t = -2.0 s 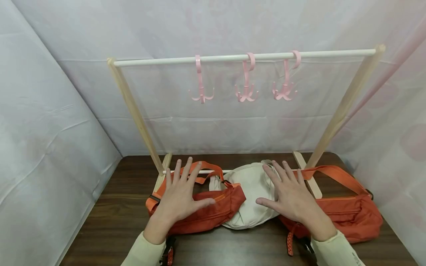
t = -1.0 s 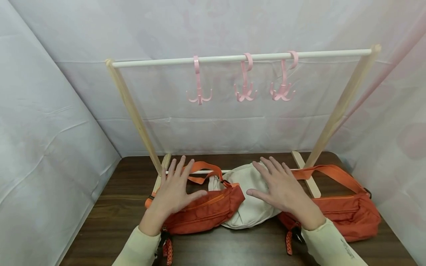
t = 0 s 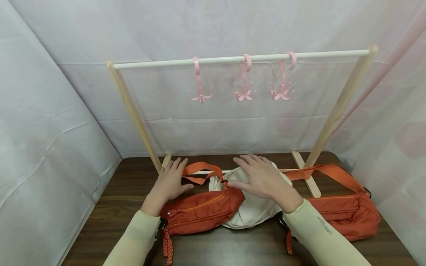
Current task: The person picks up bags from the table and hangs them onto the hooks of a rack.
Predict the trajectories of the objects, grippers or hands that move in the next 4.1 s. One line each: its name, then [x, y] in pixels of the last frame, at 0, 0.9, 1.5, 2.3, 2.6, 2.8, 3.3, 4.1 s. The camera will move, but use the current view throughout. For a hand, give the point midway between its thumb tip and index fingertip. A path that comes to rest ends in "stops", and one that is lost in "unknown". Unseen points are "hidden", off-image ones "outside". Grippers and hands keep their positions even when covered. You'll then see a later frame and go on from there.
left hand: [188, 173] [182, 177] [179, 170] [171, 158] [172, 156] [171, 154] [167, 147] [158, 140]
right hand: [231, 171] [214, 171] [211, 166] [203, 160] [197, 161] [195, 164] [193, 164] [194, 149]

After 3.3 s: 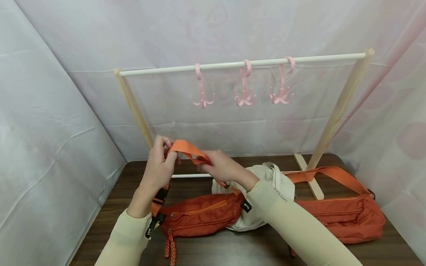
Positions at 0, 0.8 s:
left hand: [170, 150] [162, 143]
right hand: [196, 166] [196, 151]

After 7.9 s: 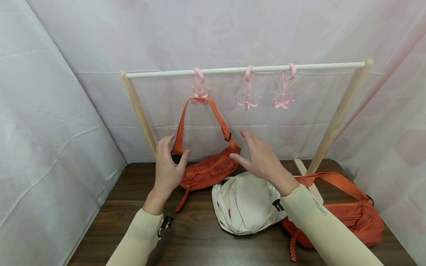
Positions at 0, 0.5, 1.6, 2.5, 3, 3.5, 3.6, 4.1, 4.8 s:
left hand: [179, 142] [188, 151] [216, 181] [234, 214] [236, 225] [236, 232] [235, 230] [232, 209] [229, 175]
right hand: [235, 143] [239, 154] [248, 184] [262, 224] [267, 222] [269, 220] [269, 218] [270, 197] [263, 165]

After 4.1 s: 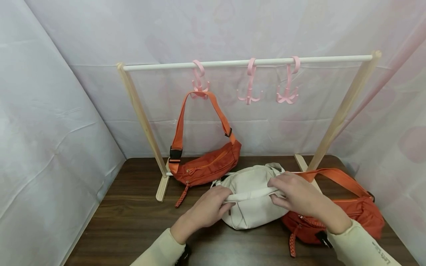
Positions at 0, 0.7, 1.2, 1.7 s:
left hand: [232, 206] [229, 172] [225, 157] [221, 143]
right hand: [271, 194] [264, 162] [261, 146] [262, 132]

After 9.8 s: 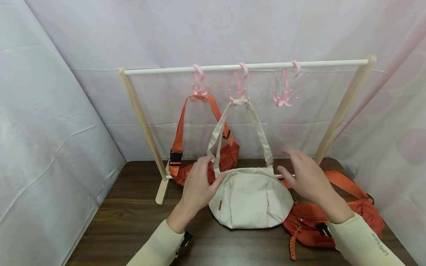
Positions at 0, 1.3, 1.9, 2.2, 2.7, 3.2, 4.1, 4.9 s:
orange waist bag: [332, 224] [332, 224] [331, 224] [330, 223] [334, 223] [348, 228] [341, 211] [333, 220]
left hand: [219, 167] [224, 184] [227, 188] [227, 189] [228, 190] [229, 190] [246, 183] [293, 178]
right hand: [281, 160] [318, 177] [314, 180] [320, 182] [346, 167] [377, 160] [377, 142] [340, 147]

